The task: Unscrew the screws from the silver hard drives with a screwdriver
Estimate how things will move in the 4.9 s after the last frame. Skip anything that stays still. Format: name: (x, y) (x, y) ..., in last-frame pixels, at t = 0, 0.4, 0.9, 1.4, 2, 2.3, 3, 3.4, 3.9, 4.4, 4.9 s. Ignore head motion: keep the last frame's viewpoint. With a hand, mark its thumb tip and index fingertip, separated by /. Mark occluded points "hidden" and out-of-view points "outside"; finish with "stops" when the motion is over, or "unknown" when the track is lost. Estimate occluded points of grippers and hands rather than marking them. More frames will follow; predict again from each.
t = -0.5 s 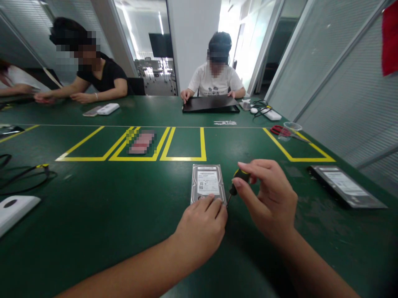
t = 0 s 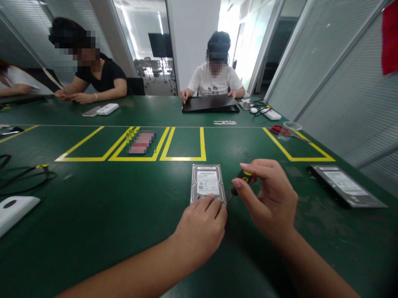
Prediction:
black and yellow screwdriver: hidden hidden hidden hidden hidden hidden hidden hidden (231, 167) (229, 166) (226, 176)
right hand: (238, 182)/(240, 167) (241, 182)/(240, 166) (235, 185)/(244, 161) (238, 184)/(240, 162) (234, 186)/(236, 167) (231, 188)/(233, 173) (231, 189)/(234, 178) (235, 186)/(236, 175) (246, 172)/(244, 162) (248, 168)/(240, 163) (232, 184)/(230, 181)

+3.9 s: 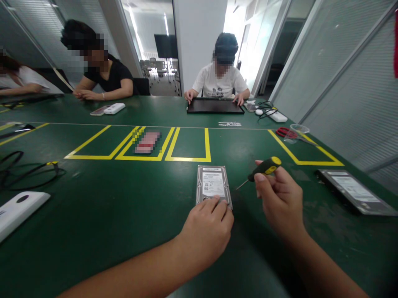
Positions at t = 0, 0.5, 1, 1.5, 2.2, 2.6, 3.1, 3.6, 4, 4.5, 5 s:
black and yellow screwdriver: (258, 172) (250, 171) (240, 180) (239, 180) (239, 185) stops
silver hard drive with white label: (213, 186) (213, 186) (213, 186) (213, 186) (213, 186) (213, 186) (212, 187) (211, 191) (208, 194) stops
left hand: (231, 223)/(233, 209) (231, 223)/(233, 210) (230, 223)/(232, 211) (230, 225)/(234, 210) (211, 183)/(206, 190) (186, 171)/(188, 164) (193, 179)/(200, 161) (192, 183)/(196, 162) (181, 180)/(196, 172) (185, 175)/(195, 173) (184, 176)/(194, 176)
right hand: (256, 175)/(254, 165) (257, 171)/(249, 166) (239, 186)/(236, 183) (237, 189)/(237, 185) (233, 191)/(235, 182) (235, 189)/(235, 179) (223, 187)/(225, 166) (206, 198)/(215, 167) (192, 215)/(204, 174) (195, 211)/(203, 175) (195, 209)/(204, 173)

